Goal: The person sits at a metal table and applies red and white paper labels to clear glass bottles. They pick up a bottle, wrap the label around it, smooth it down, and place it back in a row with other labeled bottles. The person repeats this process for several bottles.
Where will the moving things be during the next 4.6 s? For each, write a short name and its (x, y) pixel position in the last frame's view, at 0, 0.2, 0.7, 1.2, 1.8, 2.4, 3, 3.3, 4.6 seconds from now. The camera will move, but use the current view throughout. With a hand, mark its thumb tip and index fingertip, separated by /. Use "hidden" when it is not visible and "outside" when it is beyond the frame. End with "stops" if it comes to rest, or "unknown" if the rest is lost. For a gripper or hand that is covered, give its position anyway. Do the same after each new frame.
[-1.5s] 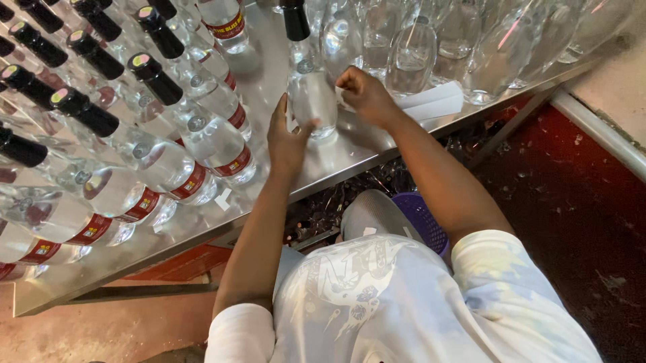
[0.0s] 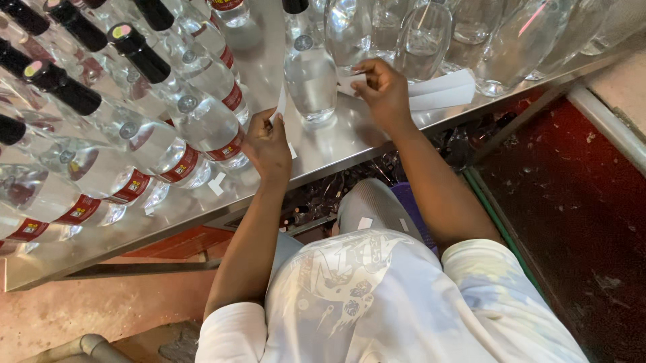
red and white paper label: (282, 99) (283, 98) (298, 112) (307, 118) (314, 118) (316, 118) (317, 114) stops
left hand: (276, 117)/(278, 111) (276, 111)/(276, 109) (304, 120)/(302, 117) (303, 115)/(268, 92) (314, 113)/(293, 87) (314, 112)/(288, 86) (321, 111)/(290, 81) stops
right hand: (351, 85)/(354, 70) (346, 100)/(350, 91) (348, 97)/(348, 92) (358, 93)/(351, 91) (350, 88)/(346, 86) (340, 103)/(346, 94) (349, 100)/(347, 97) (349, 103)/(348, 98) (325, 111)/(338, 113)

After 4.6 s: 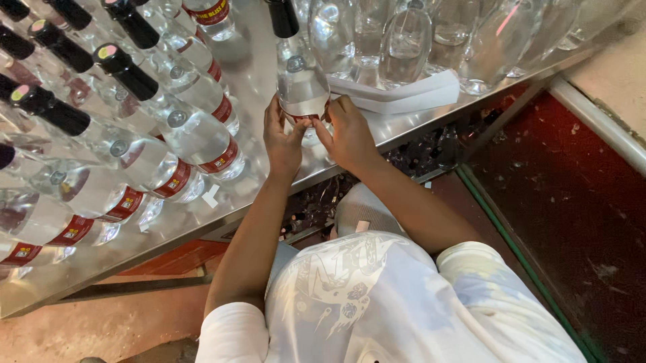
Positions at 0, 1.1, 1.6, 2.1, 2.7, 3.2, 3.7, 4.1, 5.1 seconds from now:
red and white paper label: (305, 119) (306, 122) (306, 124) (305, 125) (303, 136) (314, 129) stops
left hand: (315, 121)/(280, 91) (318, 121)/(278, 95) (321, 123)/(279, 93) (321, 124)/(279, 94) (317, 133)/(276, 93) (312, 137)/(276, 94) (309, 136)/(276, 95) (309, 137)/(277, 97) (285, 152)/(287, 135)
right hand: (315, 117)/(328, 119) (339, 120)/(347, 119) (329, 121)/(325, 118) (324, 124)/(329, 126) (323, 131)/(324, 129) (325, 130)/(323, 122) (320, 137)/(331, 127) (313, 125)/(335, 123) (272, 48)/(280, 10)

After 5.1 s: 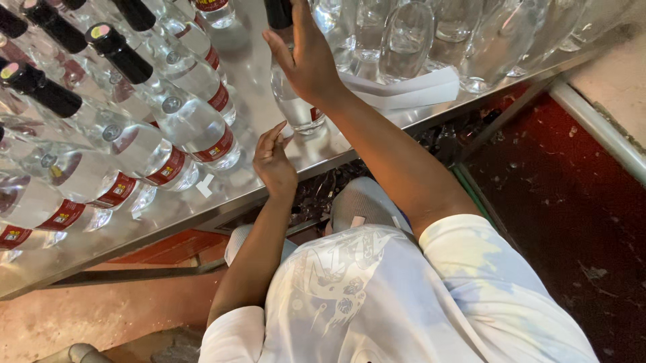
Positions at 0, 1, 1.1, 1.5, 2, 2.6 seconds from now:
left hand: (280, 140)/(282, 123) (301, 123)/(295, 119) (300, 123)/(293, 118) (300, 124)/(299, 119) (315, 126)/(303, 120) (302, 129)/(302, 134)
right hand: (268, 32)/outside (264, 30)/outside (262, 32)/outside (264, 33)/outside (264, 33)/outside (264, 33)/(275, 16)

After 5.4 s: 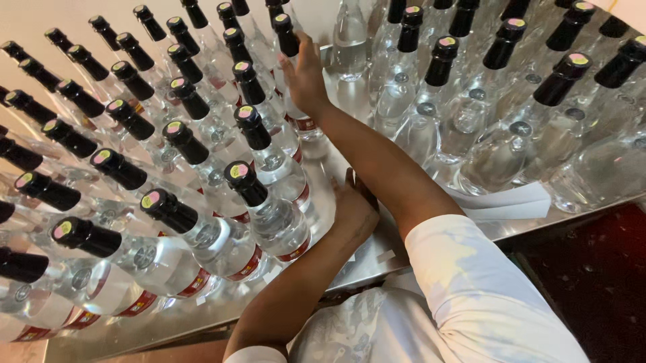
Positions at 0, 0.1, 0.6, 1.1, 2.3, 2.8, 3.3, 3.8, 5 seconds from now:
clear glass bottle with black cap: (299, 86) (301, 100) stops
clear glass bottle with black cap: (350, 35) (350, 35) (349, 41) (351, 98) (373, 183) (382, 198) stops
red and white paper label: hidden hidden hidden hidden (431, 190) (434, 196) (494, 255) (350, 107) (366, 234)
left hand: (371, 199)/(370, 176) (368, 201)/(368, 177) (366, 211)/(365, 179) (374, 181)/(342, 151) (374, 218)/(341, 176) (386, 231)/(338, 182) (386, 244)/(399, 242) (301, 159)/(306, 160) (365, 242)/(361, 229)
right hand: (284, 52)/(293, 33) (299, 34)/(295, 30) outside (332, 39)/(350, 34) (444, 199)/(450, 185) (452, 198)/(452, 198) (475, 273)/(472, 267) (443, 120)/(441, 115) (400, 222)/(404, 219)

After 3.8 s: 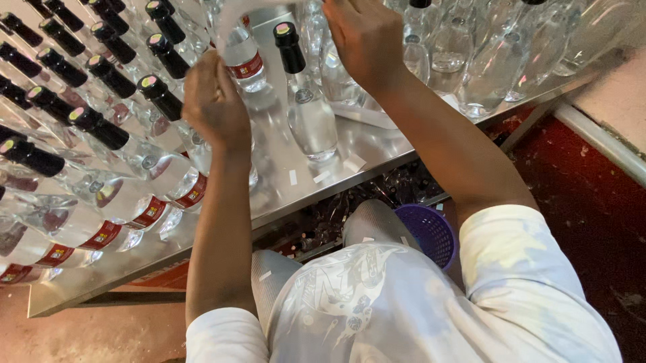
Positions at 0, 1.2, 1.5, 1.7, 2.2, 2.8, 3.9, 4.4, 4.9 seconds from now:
red and white paper label: (247, 5) (310, 153) (311, 152) (315, 148) (317, 148) stops
left hand: (219, 64)/(224, 65) (308, 158)/(305, 150) (311, 146)/(285, 125) (320, 147)/(289, 120) (322, 146)/(295, 122) stops
right hand: (328, 8)/(329, 6) (339, 139)/(342, 136) (343, 139)/(342, 133) (348, 139)/(347, 133) (351, 131)/(348, 128) (342, 131)/(342, 126) (336, 149)/(330, 150) (349, 154)/(346, 156) (336, 116)/(343, 100)

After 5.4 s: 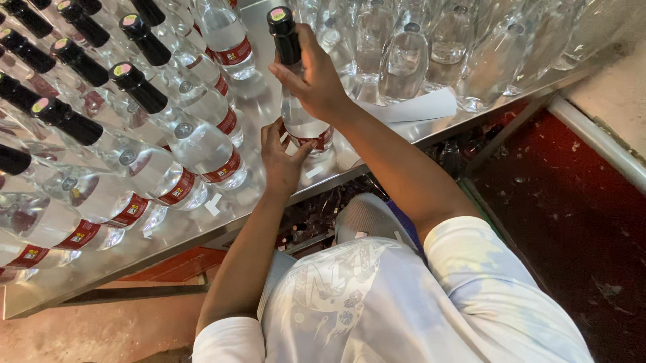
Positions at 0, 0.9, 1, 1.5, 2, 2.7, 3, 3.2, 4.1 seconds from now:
left hand: (315, 141)/(285, 117) (292, 151)/(290, 139) (288, 153)/(290, 141) (295, 142)/(292, 141) (306, 144)/(306, 144) (316, 151)/(303, 143) (311, 155)/(303, 143) (308, 154)/(308, 149) (302, 152)/(313, 152)
right hand: (271, 65)/(276, 40) (274, 61)/(286, 30) stops

